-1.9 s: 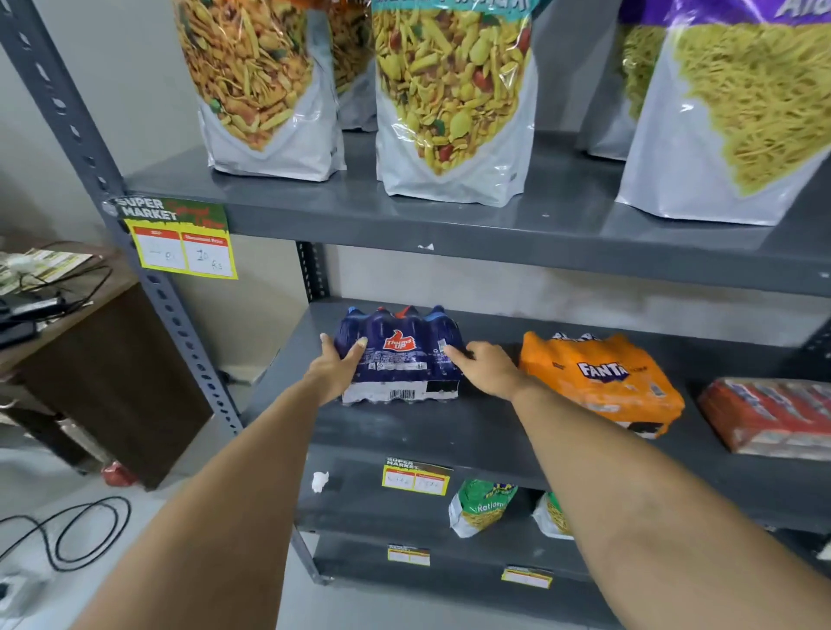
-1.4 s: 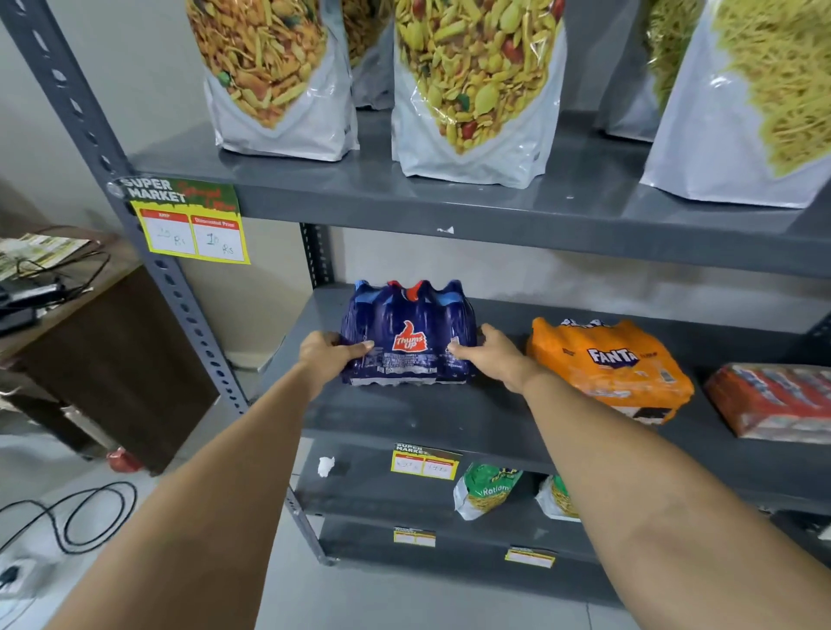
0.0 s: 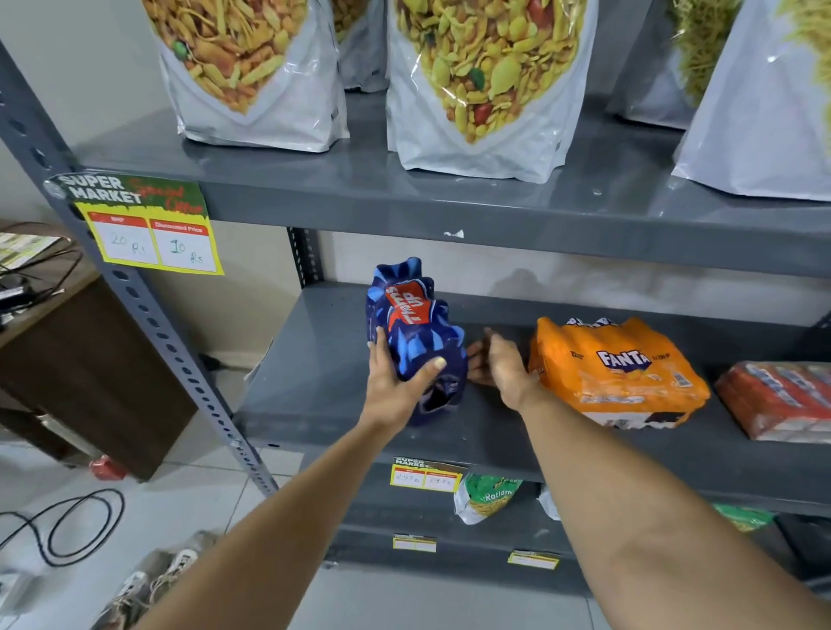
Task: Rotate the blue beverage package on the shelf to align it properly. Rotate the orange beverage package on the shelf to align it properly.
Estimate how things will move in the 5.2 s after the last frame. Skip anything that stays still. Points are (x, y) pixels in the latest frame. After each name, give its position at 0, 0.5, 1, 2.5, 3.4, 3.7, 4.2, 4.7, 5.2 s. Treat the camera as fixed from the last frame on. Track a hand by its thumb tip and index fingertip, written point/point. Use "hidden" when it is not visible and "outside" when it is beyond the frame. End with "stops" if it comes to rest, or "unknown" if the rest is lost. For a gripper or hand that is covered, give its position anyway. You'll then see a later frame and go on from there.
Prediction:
blue Thums Up bottle pack: (415, 338) (393, 336) (392, 347) (321, 367) stops
orange Fanta bottle pack: (618, 372) (618, 372) (618, 372) (615, 360) (625, 362) (644, 363) (594, 360) (599, 370) (624, 401)
left hand: (443, 360)/(392, 329) (344, 301)/(348, 310) (345, 304)/(358, 324) (608, 356)/(558, 351) (659, 344)/(610, 372) (712, 359)/(619, 333) (586, 321)/(559, 323) (577, 311)/(556, 332) (604, 327)/(562, 339)
right hand: (489, 332)/(469, 355) (449, 276)/(450, 282) (450, 317)/(453, 327) (674, 356)/(675, 361) (716, 347)/(676, 355) (703, 343)/(669, 379) (662, 293)/(643, 288) (687, 334)/(672, 335) (725, 373)/(709, 378)

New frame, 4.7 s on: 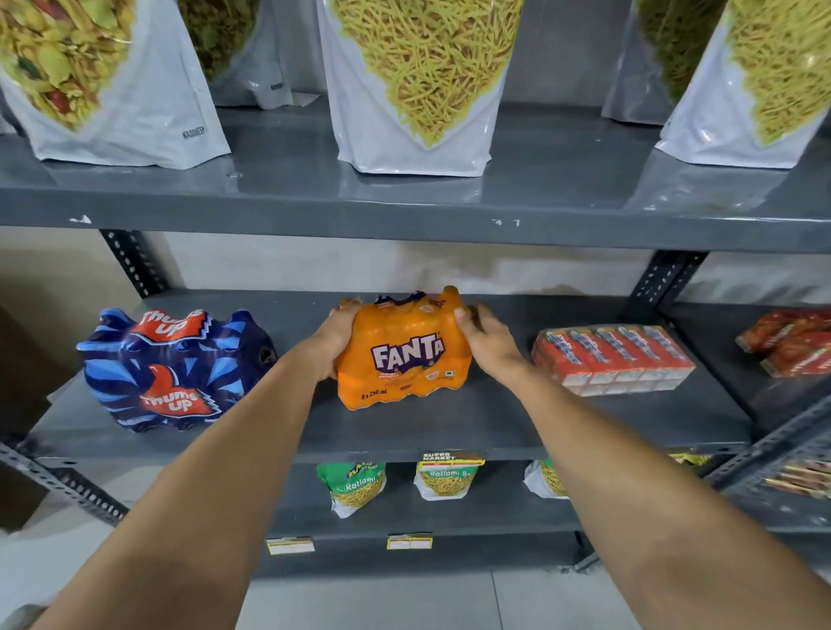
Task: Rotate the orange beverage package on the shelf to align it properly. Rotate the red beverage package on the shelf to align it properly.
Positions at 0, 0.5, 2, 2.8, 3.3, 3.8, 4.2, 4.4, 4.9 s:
orange Fanta bottle pack: (403, 349) (414, 377) (417, 371) stops
red juice carton pack: (613, 359) (613, 359) (593, 361) (592, 351) (582, 357) (560, 340) (568, 345) (596, 363) (628, 383)
left hand: (364, 295)/(365, 318) (373, 307)/(361, 323) (578, 357)/(559, 370) (602, 346)/(577, 340) (606, 362)/(603, 327) (556, 320)/(537, 332) (559, 336)/(540, 341) (579, 346)/(567, 356) (600, 355)/(587, 363)
right hand: (459, 308)/(466, 311) (478, 339)/(485, 346) (652, 354)/(657, 353) (699, 356)/(693, 356) (642, 311)/(640, 317) (628, 296)/(629, 309) (631, 323)/(639, 320) (669, 345)/(664, 348) (712, 372)/(717, 369)

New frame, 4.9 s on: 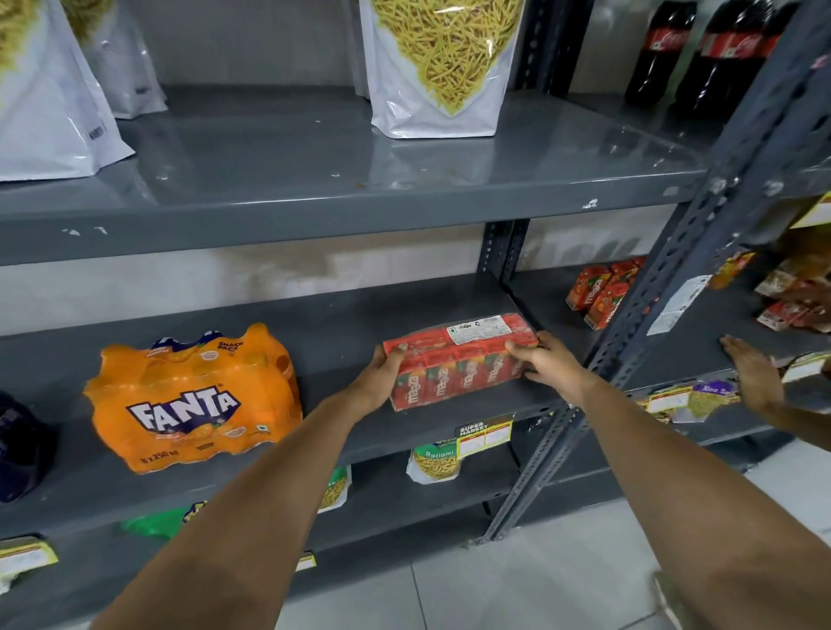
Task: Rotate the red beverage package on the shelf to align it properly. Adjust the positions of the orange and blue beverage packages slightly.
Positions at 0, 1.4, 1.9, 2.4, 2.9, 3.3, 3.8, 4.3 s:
blue Thums Up bottle pack: (21, 446) (21, 446) (21, 446) (21, 446) outside outside outside outside
orange Fanta bottle pack: (195, 399) (197, 403) (250, 392) (262, 390) stops
red juice carton pack: (460, 361) (476, 353) stops
left hand: (403, 343)/(403, 351) (117, 355)/(114, 372) (182, 354)/(184, 355) (186, 361)/(185, 362) outside outside outside outside
right hand: (506, 341)/(518, 336) (210, 363)/(224, 341) (274, 356)/(285, 327) (264, 328)/(286, 336) outside outside (20, 416)/(12, 397) (21, 461)/(14, 388)

